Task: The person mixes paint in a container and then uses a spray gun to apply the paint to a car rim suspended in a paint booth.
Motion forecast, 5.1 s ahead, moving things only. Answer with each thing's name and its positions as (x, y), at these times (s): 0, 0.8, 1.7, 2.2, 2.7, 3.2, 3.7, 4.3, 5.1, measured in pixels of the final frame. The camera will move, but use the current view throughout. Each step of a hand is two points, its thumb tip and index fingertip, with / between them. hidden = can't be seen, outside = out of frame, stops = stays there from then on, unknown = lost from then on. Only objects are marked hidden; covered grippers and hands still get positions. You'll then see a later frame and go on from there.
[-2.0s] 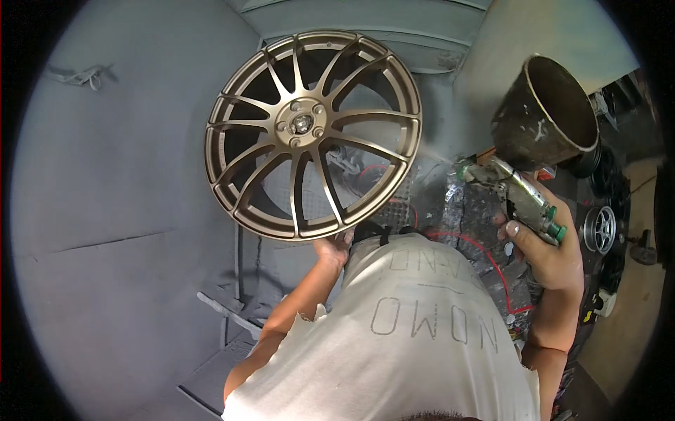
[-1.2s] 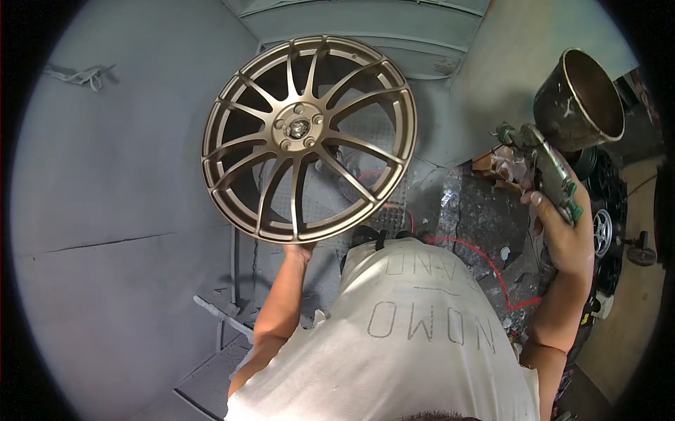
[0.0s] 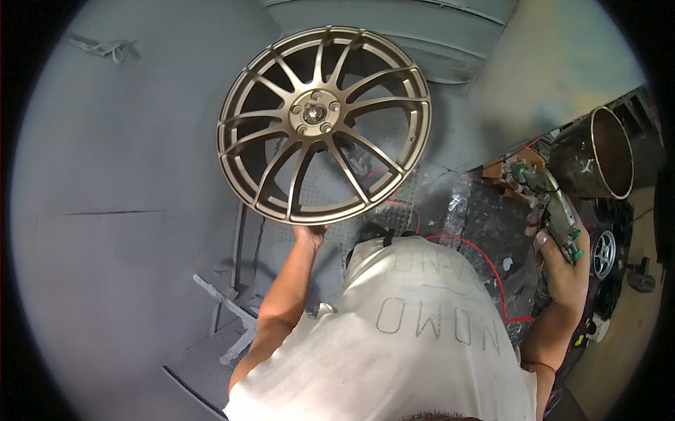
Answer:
bronze multi-spoke car rim: (317, 118) (315, 133) (307, 126) (307, 129) (307, 132) (298, 129) (296, 127) (293, 127) (293, 122)
spray gun with metal paint cup: (559, 193) (475, 243) (488, 187) (503, 184) (475, 234) (452, 173) (451, 143) (427, 170) (427, 158)
left hand: (294, 206)/(315, 205) (287, 225)/(300, 216) (334, 226)/(339, 219) (323, 230)/(330, 223) (307, 226)/(313, 221) (344, 226)/(348, 221) (305, 224)/(309, 218) (338, 224)/(342, 217) (310, 221)/(313, 216)
right hand: (545, 232)/(549, 191) (475, 293)/(463, 258) (490, 248)/(484, 202) (499, 240)/(489, 194) (488, 285)/(460, 247) (463, 226)/(446, 188) (472, 194)/(457, 151) (446, 219)/(427, 185) (449, 203)/(427, 174)

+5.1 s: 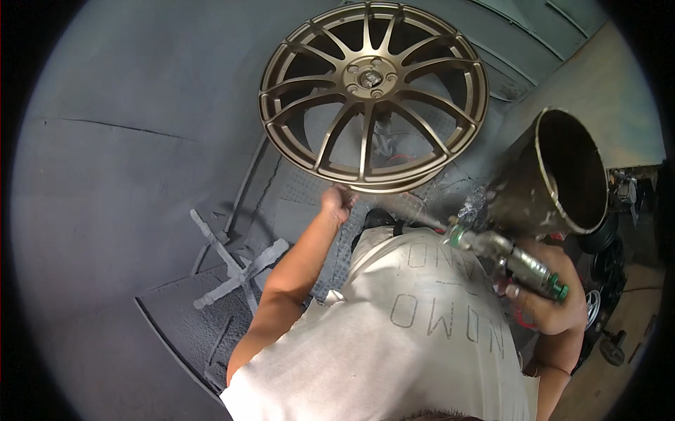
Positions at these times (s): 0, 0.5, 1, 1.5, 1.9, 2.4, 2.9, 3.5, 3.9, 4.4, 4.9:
bronze multi-spoke car rim: (372, 86) (366, 78) (362, 78) (355, 69) (345, 59) (340, 51) (344, 53) (350, 52) (350, 52) (355, 60) (364, 71)
spray gun with metal paint cup: (516, 239) (533, 187) (511, 233) (536, 175) (496, 190) (525, 126) (508, 174) (560, 151) (566, 170) (564, 61) (570, 75)
left hand: (343, 185)/(348, 181) (373, 194)/(377, 189) (342, 179)/(348, 175) (369, 190)/(374, 185) (330, 161)/(338, 155) (365, 174)/(369, 167) (347, 166)/(353, 160) (385, 195)/(390, 188) (379, 229)/(382, 229) (286, 146)/(297, 144) (287, 108)/(299, 107)
right hand: (510, 294)/(508, 255) (514, 244)/(529, 201) (507, 284)/(501, 251) (516, 238)/(530, 194) (503, 248)/(492, 201) (511, 171)/(520, 131) (514, 225)/(506, 193) (545, 190)/(546, 153) (558, 218)/(543, 170) (563, 125)/(549, 81) (566, 157)/(570, 97)

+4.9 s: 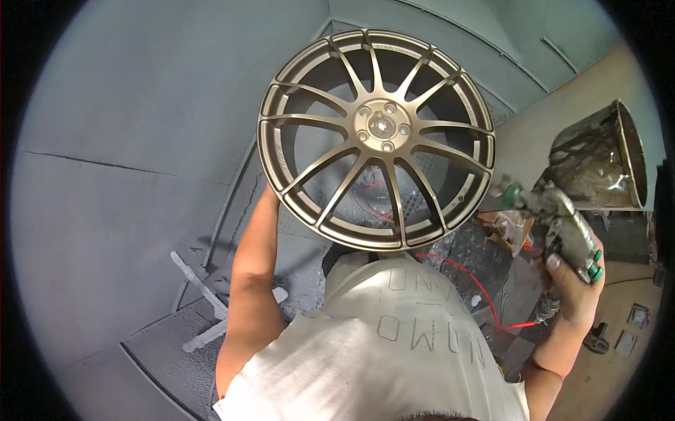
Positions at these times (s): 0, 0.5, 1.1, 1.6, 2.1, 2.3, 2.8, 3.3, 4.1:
bronze multi-spoke car rim: (380, 132) (370, 115) (340, 69) (336, 68) (347, 67) (350, 69) (361, 69) (357, 73) (370, 52)
spray gun with metal paint cup: (567, 206) (584, 149) (543, 37) (547, 58) (483, 95) (447, 36) outside outside outside
left hand: (286, 149)/(298, 149) (294, 177)/(305, 181) (322, 201)/(331, 203) (299, 185)/(307, 185) (308, 187)/(316, 184) (312, 189)/(321, 186) (296, 171)/(303, 171) (296, 154)/(303, 156) (327, 177)/(334, 182)
right hand: (551, 265)/(561, 213) (590, 190)/(578, 172) (545, 67)/(547, 64) (552, 90)/(549, 80) (507, 121)/(474, 122) (457, 57)/(439, 65) outside outside outside

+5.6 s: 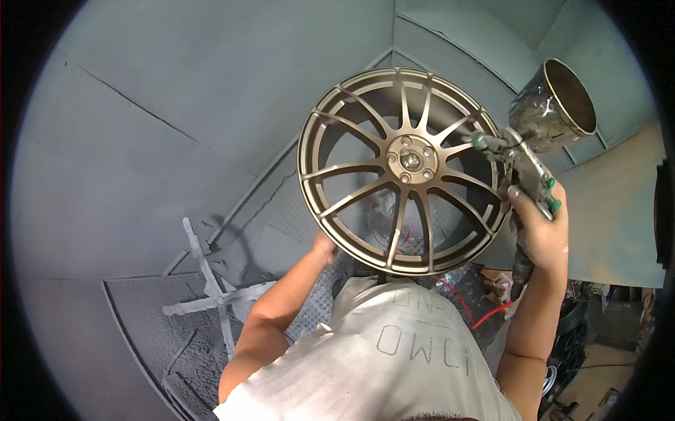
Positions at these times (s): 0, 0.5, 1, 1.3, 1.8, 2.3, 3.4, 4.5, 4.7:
bronze multi-spoke car rim: (408, 164) (408, 165) (419, 157) (422, 155) (427, 154) (434, 148) (416, 90) (429, 76) (429, 77)
spray gun with metal paint cup: (529, 155) (507, 144) (561, 147) (558, 143) (543, 142) (588, 139) (624, 155) (535, 4) (548, 0)
left hand: (333, 224)/(341, 225) (363, 270)/(367, 265) (340, 224)/(344, 221) (373, 245)/(379, 248) (380, 256)/(388, 257) (391, 253)/(398, 255) (473, 215)/(475, 212) (418, 178)/(426, 175) (425, 175)/(433, 176)
right hand: (512, 192)/(511, 159) (494, 178)/(493, 143) (546, 174)/(545, 143) (545, 185)/(538, 153) (531, 186)/(532, 144) (574, 177)/(573, 136) (630, 187)/(625, 163) (553, 31)/(524, 11) (554, 23)/(540, 5)

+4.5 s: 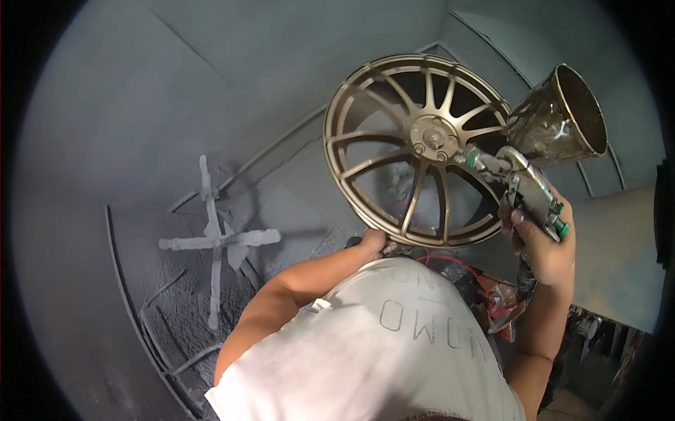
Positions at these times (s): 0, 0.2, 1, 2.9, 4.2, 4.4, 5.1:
bronze multi-spoke car rim: (430, 143) (430, 143) (441, 140) (457, 151) (450, 174) stops
spray gun with metal paint cup: (529, 172) (561, 158) (612, 210) (575, 291) (531, 293) (523, 297) (529, 313)
left hand: (389, 227)/(396, 228) (395, 228)/(401, 232) (351, 120)/(358, 124) (332, 193)/(354, 195) (446, 264)/(451, 266) (473, 261)/(472, 263) (532, 321)/(545, 284)
right hand: (518, 218)/(513, 171) (542, 194)/(549, 157) (601, 226)/(597, 227) (565, 304)/(569, 281) (516, 311)/(524, 291) (511, 318)/(512, 300) (513, 324)/(516, 307)

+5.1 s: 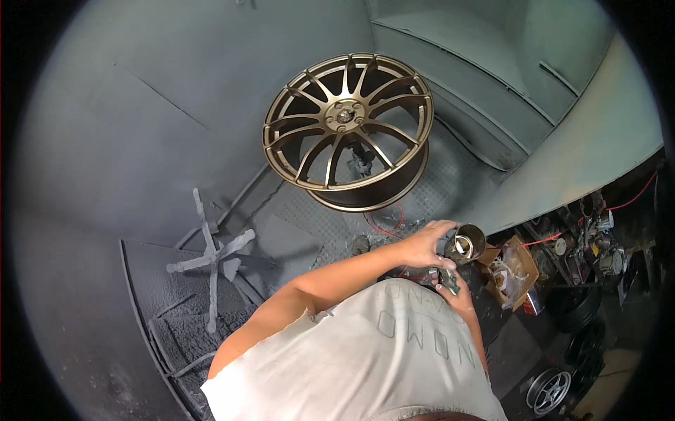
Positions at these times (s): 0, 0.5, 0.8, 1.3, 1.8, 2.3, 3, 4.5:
spray gun with metal paint cup: (452, 267) (456, 276) (454, 272) (450, 274) (450, 274) (477, 233) (465, 231) (323, 142)
left hand: (450, 268)/(459, 223) (459, 280)/(470, 243) (453, 243)/(449, 233) (437, 260)/(429, 263) (434, 264)/(432, 266) (454, 285)/(455, 288) (454, 293)/(442, 288) (347, 242)/(356, 246)
right hand: (438, 287)/(441, 268) (434, 294)/(435, 287) (435, 292)/(435, 284) (435, 294)/(434, 284) (436, 295)/(435, 286) (459, 251)/(460, 241) (446, 258)/(444, 248) (308, 168)/(315, 167)

